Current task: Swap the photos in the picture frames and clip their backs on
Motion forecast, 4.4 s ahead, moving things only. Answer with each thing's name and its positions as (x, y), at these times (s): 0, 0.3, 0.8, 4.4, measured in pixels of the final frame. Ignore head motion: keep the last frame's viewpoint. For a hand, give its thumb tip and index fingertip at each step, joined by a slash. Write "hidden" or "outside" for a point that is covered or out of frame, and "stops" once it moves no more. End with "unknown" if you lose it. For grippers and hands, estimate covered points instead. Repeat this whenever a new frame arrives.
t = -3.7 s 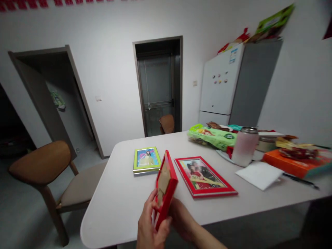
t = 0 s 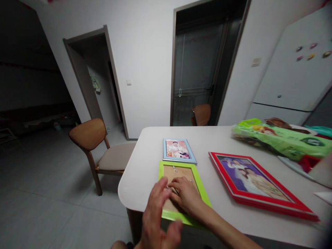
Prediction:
right hand: (170, 192)/(168, 190) (167, 183)/(167, 184) (177, 169)/(176, 169) (198, 192)/(193, 187)

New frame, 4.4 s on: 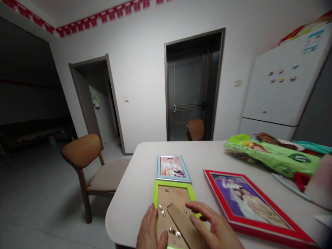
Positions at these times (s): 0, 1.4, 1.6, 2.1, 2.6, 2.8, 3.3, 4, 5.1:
left hand: (160, 234)/(157, 210) (162, 237)/(155, 210) (161, 237)/(155, 211) (161, 235)/(155, 210) (159, 235)/(155, 210) (156, 235)/(156, 210) stops
right hand: (191, 220)/(186, 212) (165, 206)/(163, 209) (162, 209)/(160, 211) (165, 208)/(162, 208) (175, 235)/(171, 240) outside (191, 212)/(186, 213) (183, 226)/(182, 218) (172, 202)/(174, 202)

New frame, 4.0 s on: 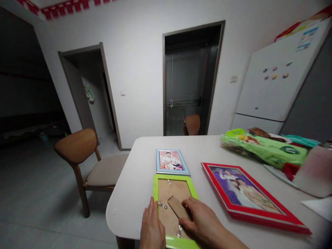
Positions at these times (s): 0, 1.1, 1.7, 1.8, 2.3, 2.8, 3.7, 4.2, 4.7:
green picture frame: (176, 209) (177, 209) (178, 209) (177, 209) (177, 210) (178, 213) (179, 210) (187, 209) (184, 209)
brown backing board with stand: (176, 208) (176, 208) (177, 208) (176, 207) (176, 208) (172, 199) (130, 204) (127, 203) (127, 203)
photo of woman in yellow dress: hidden hidden hidden hidden hidden hidden (179, 207) (185, 205) (152, 199)
left hand: (155, 224)/(155, 202) (155, 225)/(156, 202) (157, 226)/(155, 202) (157, 225)/(155, 202) (157, 224)/(155, 202) (159, 207)/(156, 198) (115, 203)/(115, 191) (195, 237)/(182, 198) (143, 206)/(141, 189)
right hand: (184, 217)/(183, 209) (173, 194)/(174, 194) (177, 199)/(173, 192) (182, 205)/(177, 199) (183, 220)/(180, 207) (180, 212)/(174, 200) (200, 206)/(197, 190) (200, 199)/(202, 182) (201, 200)/(201, 187)

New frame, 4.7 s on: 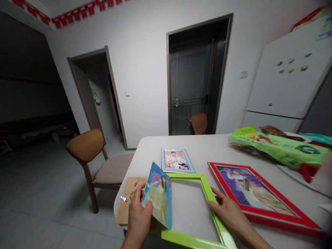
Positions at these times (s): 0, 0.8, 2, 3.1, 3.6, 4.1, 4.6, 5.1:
green picture frame: (190, 207) (187, 212) (188, 214) (185, 211) (195, 208) (192, 211) (188, 209) (188, 209)
brown backing board with stand: (131, 199) (131, 199) (131, 199) (131, 199) (131, 199) (131, 199) (135, 200) (170, 203)
photo of woman in yellow dress: (158, 196) (162, 208) (156, 193) (190, 209) (190, 207) (190, 209) stops
left hand: (150, 202)/(147, 186) (143, 224)/(143, 205) (149, 214)/(158, 198) (178, 238)/(177, 212) unknown
right hand: (207, 199)/(208, 186) (209, 202)/(208, 191) (207, 199)/(203, 190) (198, 195)/(189, 187) (197, 194)/(198, 190) (197, 197)/(198, 192) (140, 222)/(140, 204) (185, 224)/(174, 208)

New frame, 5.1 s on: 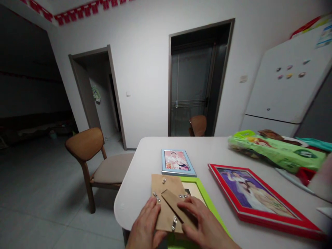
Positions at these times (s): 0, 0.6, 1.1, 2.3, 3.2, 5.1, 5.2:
green picture frame: (194, 207) (187, 209) (189, 208) (185, 207) (187, 210) (218, 192) (235, 191)
brown backing board with stand: (172, 203) (185, 208) (187, 208) (184, 207) (187, 209) hidden hidden
photo of woman in yellow dress: (193, 193) hidden hidden hidden hidden (221, 191) (235, 189)
left hand: (158, 229)/(161, 207) (181, 241)/(181, 219) outside/(182, 236) (187, 248)/(182, 228) outside/(183, 236) unknown
right hand: (186, 224)/(175, 208) (206, 230)/(194, 213) (203, 199)/(198, 198) (178, 181)/(177, 184) (174, 200)/(171, 202) (237, 200)/(222, 193) (257, 192)/(244, 184)

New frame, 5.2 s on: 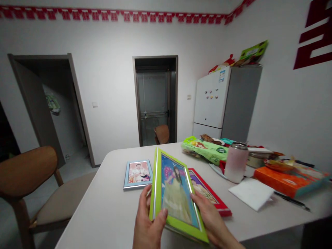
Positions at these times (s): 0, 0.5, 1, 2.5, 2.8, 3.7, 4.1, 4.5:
green picture frame: (176, 195) (194, 189) stops
photo of woman in yellow dress: (176, 194) (193, 188) stops
light blue picture frame: (139, 174) (139, 174) (139, 174) (121, 211) (122, 215) (129, 223) stops
left hand: (165, 210)/(152, 188) (184, 203)/(179, 187) (137, 207)/(134, 198) (103, 228)/(98, 216) (102, 245)/(92, 228) outside outside outside
right hand: (189, 192)/(183, 186) (206, 183)/(202, 184) (144, 190)/(142, 181) (132, 228)/(131, 214) (132, 239)/(131, 225) (126, 245)/outside (117, 232)/(113, 229) (117, 216)/(116, 218)

